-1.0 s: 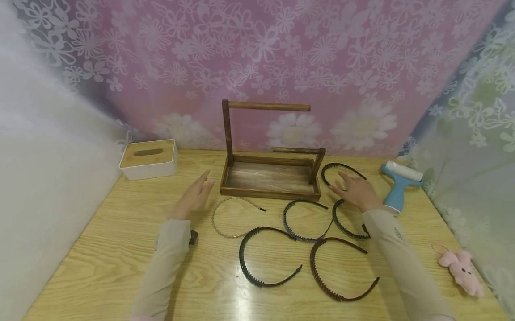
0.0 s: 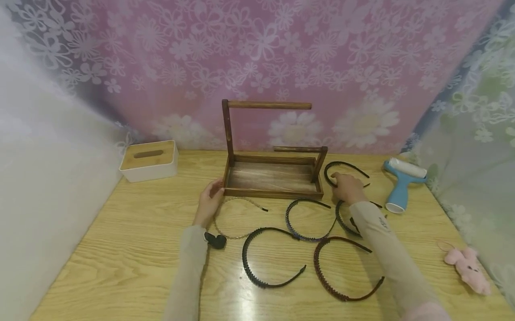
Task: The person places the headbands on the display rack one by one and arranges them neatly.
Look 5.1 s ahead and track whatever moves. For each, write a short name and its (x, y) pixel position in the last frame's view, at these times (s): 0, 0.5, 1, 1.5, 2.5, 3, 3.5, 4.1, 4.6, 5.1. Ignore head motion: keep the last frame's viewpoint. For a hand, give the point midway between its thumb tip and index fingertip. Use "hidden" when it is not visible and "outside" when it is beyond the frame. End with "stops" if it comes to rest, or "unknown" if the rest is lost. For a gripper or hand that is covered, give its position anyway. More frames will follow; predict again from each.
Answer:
black toothed headband: (326, 172) (333, 164) (344, 158) (343, 136) (294, 104) (258, 116) (235, 116) stops
right hand: (337, 181) (343, 173) (352, 159) (350, 139) (301, 112) (263, 118) (241, 118) (244, 129) (262, 149) (299, 176)

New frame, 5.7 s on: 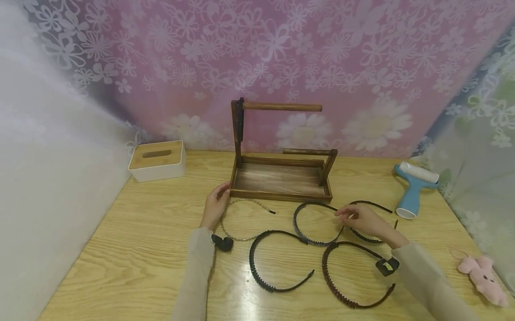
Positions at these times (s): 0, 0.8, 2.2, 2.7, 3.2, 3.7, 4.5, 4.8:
dark toothed headband: (352, 226) (347, 219) (354, 171) (345, 145) (338, 123) (321, 118) (278, 115) (259, 116)
right hand: (341, 217) (368, 240) (359, 185) (349, 158) (339, 133) (323, 120) (282, 119) (264, 119)

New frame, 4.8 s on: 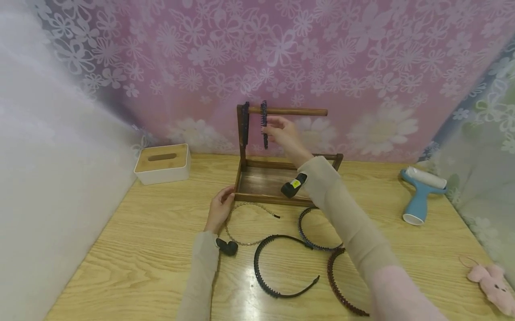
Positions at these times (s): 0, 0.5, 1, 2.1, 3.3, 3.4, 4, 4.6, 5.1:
dark toothed headband: (264, 119) (255, 120) stops
blue beaded headband: (301, 228) (301, 228) (301, 228) (301, 228) (306, 227) (308, 226) (331, 208) (356, 184) (357, 152)
right hand: (269, 123) (260, 123) (262, 136) (308, 212) (321, 238) (323, 235) (342, 217) (361, 192) (361, 159)

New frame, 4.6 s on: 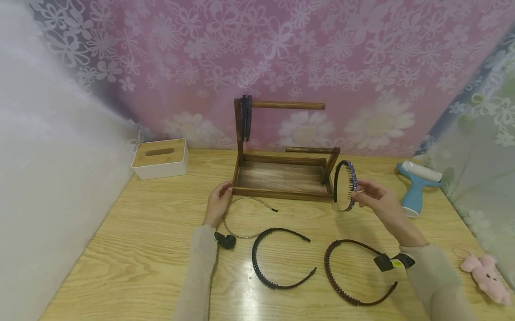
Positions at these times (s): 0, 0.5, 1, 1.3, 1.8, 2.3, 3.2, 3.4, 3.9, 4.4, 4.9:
blue beaded headband: (353, 177) (354, 146) (337, 123) (330, 116) (310, 107) (277, 110) (257, 113) stops
right hand: (358, 186) (358, 153) (339, 130) (333, 118) (313, 107) (281, 110) (262, 118) (265, 123) (278, 151) (301, 201) (323, 240)

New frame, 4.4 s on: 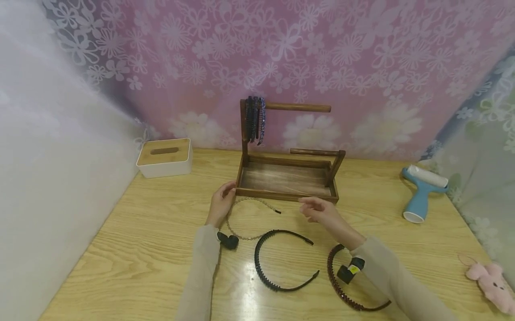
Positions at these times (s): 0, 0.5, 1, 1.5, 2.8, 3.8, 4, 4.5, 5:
reddish-brown toothed headband: (333, 280) (333, 280) (333, 280) (333, 277) (357, 207) (353, 135) (348, 124) (325, 120) (292, 119)
right hand: (305, 204) (327, 243) (338, 278) (341, 284) (360, 200) (359, 131) (353, 119) (329, 113) (297, 112)

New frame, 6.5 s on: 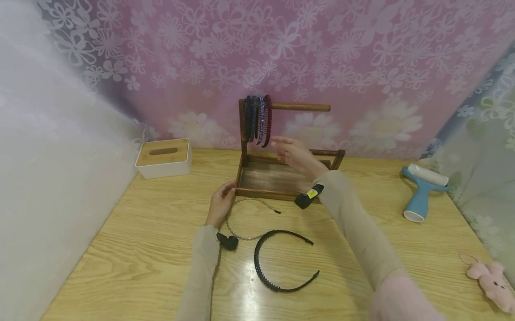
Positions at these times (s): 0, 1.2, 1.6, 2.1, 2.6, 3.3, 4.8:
large black toothed headband: (257, 267) (257, 267) (258, 266) (273, 261) (293, 237) (340, 214) (343, 125)
right hand: (277, 141) (270, 262) (271, 280) (286, 275) (302, 248) (344, 218) (350, 122)

